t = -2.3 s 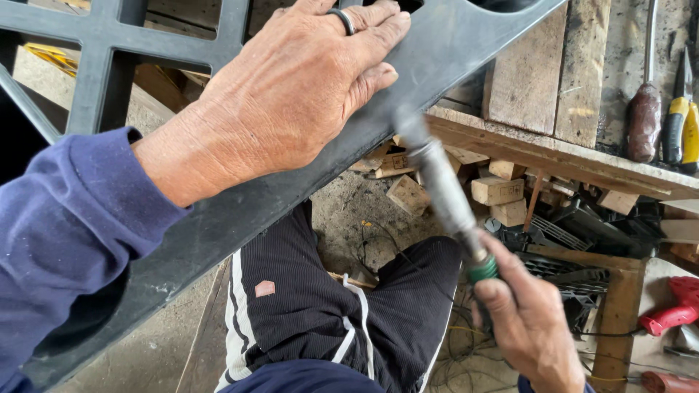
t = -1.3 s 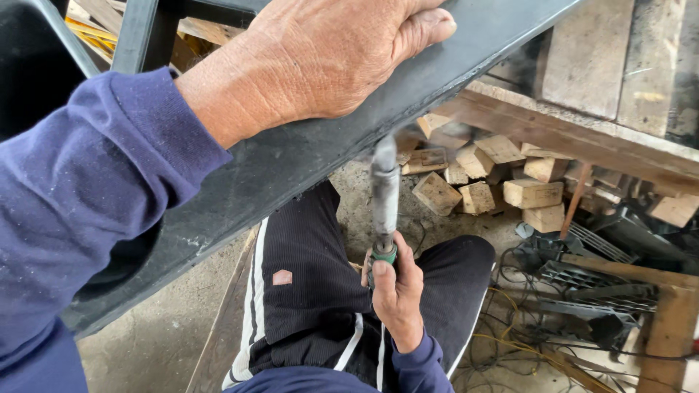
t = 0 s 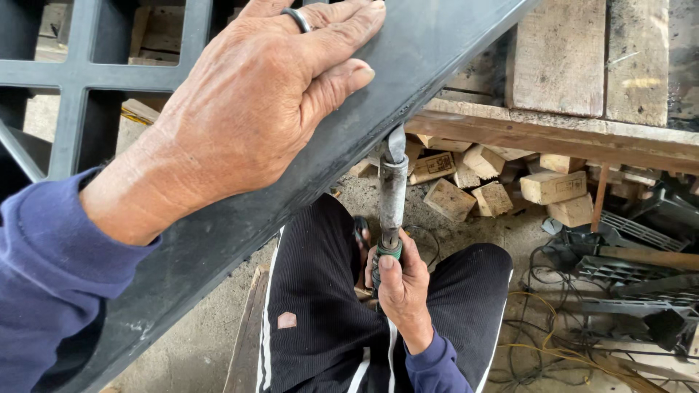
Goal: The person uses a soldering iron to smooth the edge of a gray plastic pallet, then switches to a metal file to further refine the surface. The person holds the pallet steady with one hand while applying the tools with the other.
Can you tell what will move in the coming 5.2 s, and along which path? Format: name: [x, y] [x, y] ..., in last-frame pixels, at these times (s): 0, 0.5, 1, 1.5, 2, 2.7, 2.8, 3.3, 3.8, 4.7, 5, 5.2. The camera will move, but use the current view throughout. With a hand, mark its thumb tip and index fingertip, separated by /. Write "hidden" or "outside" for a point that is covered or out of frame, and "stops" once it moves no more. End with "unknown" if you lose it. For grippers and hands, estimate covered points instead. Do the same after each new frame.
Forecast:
soldering iron with green handle: [390, 229] [402, 230] [400, 229] [408, 223] [415, 237] [386, 235] [386, 233] [394, 226] [399, 222] [399, 236] stops
left hand: [366, 75]/[373, 10] [360, 78]/[367, 17] [358, 79]/[364, 17] [357, 75]/[365, 15] [354, 77]/[366, 19] [360, 76]/[366, 15] [364, 76]/[367, 16] [356, 80]/[364, 15] [352, 78]/[365, 13] [351, 80]/[356, 22] [352, 80]/[360, 19] [346, 74]/[360, 15]
right hand: [387, 257]/[386, 222] [400, 258]/[395, 225] [397, 258]/[399, 223] [407, 253]/[400, 221] [418, 269]/[421, 229] [385, 262]/[388, 227] [384, 259]/[387, 224] [395, 253]/[389, 221] [400, 250]/[393, 218] [398, 264]/[395, 228] [396, 263]/[405, 226] [396, 263]/[404, 226]

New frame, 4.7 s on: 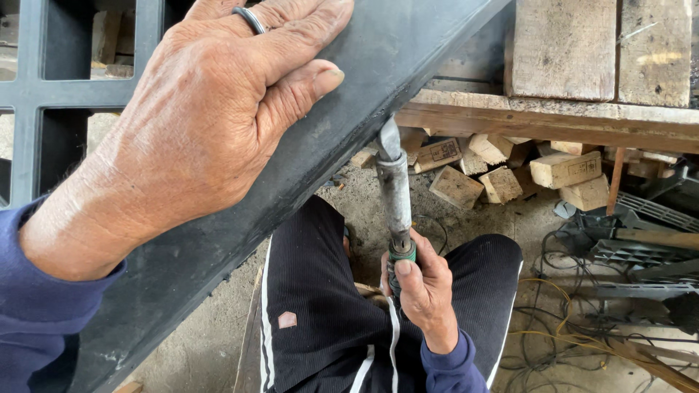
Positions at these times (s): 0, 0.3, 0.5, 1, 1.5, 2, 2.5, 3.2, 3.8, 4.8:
soldering iron with green handle: [401, 234] [399, 232] [401, 231] [400, 231] [407, 225] [399, 226] [394, 237] [417, 225] [419, 215] [451, 217]
left hand: [328, 78]/[333, 12] [330, 78]/[337, 8] [323, 72]/[336, 4] [322, 74]/[335, 6] [320, 74]/[333, 4] [331, 75]/[338, 2] [328, 80]/[333, 7] [329, 81]/[335, 11] [334, 80]/[345, 9] [333, 77]/outside
right hand: [400, 263]/[397, 225] [398, 262]/[407, 223] [399, 261]/[407, 222] [399, 261]/[405, 221] [408, 255]/[400, 219] [398, 256]/[402, 217] [394, 265]/[396, 227] [416, 259]/[412, 218] [420, 248]/[413, 211] [450, 253]/[447, 218]

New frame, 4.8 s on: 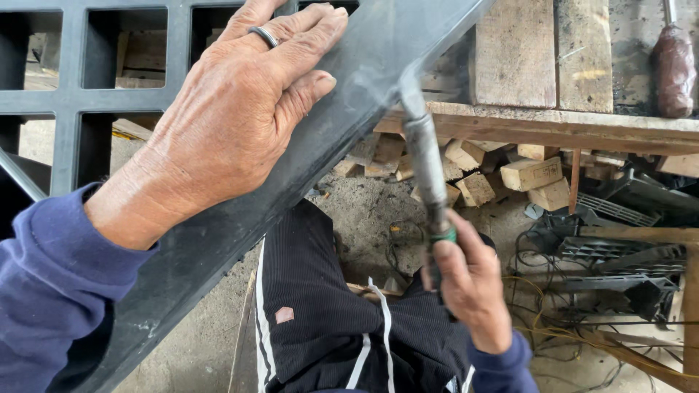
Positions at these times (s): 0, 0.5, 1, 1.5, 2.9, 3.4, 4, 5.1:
soldering iron with green handle: [437, 213] [386, 236] [391, 232] [395, 231] [498, 254] [444, 264] [452, 257] [448, 254]
left hand: [332, 80]/[342, 13] [330, 73]/[340, 19] [326, 82]/[338, 38] [326, 84]/[337, 35] [377, 137]/[442, 31] [334, 132]/[401, 67] [370, 175]/[376, 161] [352, 135]/[350, 111]
right hand: [438, 246]/[433, 215] [388, 262]/[388, 230] [390, 255]/[393, 223] [397, 255]/[389, 223] [493, 280]/[485, 255] [442, 285]/[435, 262] [449, 273]/[440, 252] [446, 269]/[440, 252]

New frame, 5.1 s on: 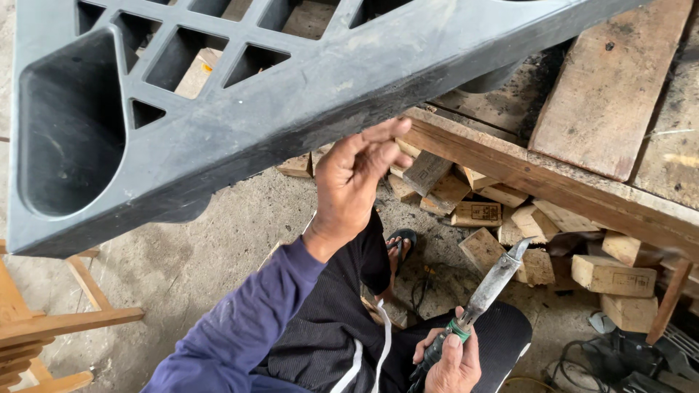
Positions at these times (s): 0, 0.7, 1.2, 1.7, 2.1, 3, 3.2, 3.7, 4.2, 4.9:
soldering iron with green handle: [466, 318] [464, 319] [490, 304] [471, 266] [455, 234] outside outside outside outside outside
left hand: [389, 152]/[395, 129] [368, 150]/[398, 167] [334, 308]/[341, 322] [354, 252]/[359, 258] [461, 216]/[478, 206] outside outside outside outside outside

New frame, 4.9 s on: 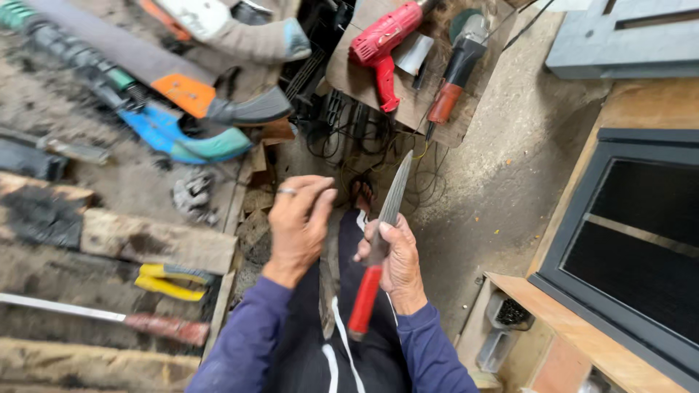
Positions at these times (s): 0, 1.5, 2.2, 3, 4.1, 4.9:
red-handled file-like knife: [379, 246] [376, 331] outside outside outside outside
gray sharpening stone: [413, 52] [334, 189] [211, 301] [215, 289] [202, 307] [227, 313]
left hand: [327, 194]/[324, 182] [260, 171]/[331, 141] [90, 356]/[154, 326] [99, 335]/[145, 288] [83, 386]/[126, 333] outside/[174, 314]
right hand: [386, 227]/[383, 224] [418, 292]/[388, 302] [291, 359]/[294, 338] [295, 355]/[266, 335] [301, 336]/[282, 305] [297, 351]/[274, 321]

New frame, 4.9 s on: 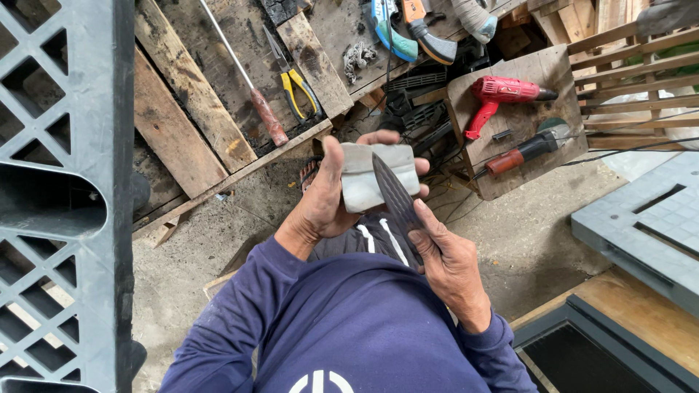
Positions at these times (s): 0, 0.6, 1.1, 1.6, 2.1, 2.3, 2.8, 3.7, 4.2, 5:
red-handled file-like knife: [406, 216] [403, 220] [391, 200] [396, 178] [398, 171] [381, 198] [390, 181] [391, 124] [393, 204] [386, 203]
gray sharpening stone: [378, 175] [365, 143] [366, 148] [355, 154] [354, 153] [352, 149] [366, 159] [365, 161] [373, 144] [359, 141]
left hand: [323, 141]/[398, 135] [303, 143]/[390, 102] [298, 148]/[378, 102] [308, 149]/[370, 110] [314, 146]/[365, 108] [310, 143]/[361, 103] [330, 147]/[378, 119] [329, 145]/[376, 130] [324, 124]/[387, 107] [323, 132]/[365, 103]
right hand: [411, 236]/[416, 201] [410, 235]/[415, 201] [402, 215]/[406, 178] [401, 205]/[405, 168] [401, 208]/[403, 172] [396, 211]/[397, 175] [403, 192]/[409, 157] [399, 163]/[406, 123] [401, 217]/[406, 180] [403, 210]/[401, 176]

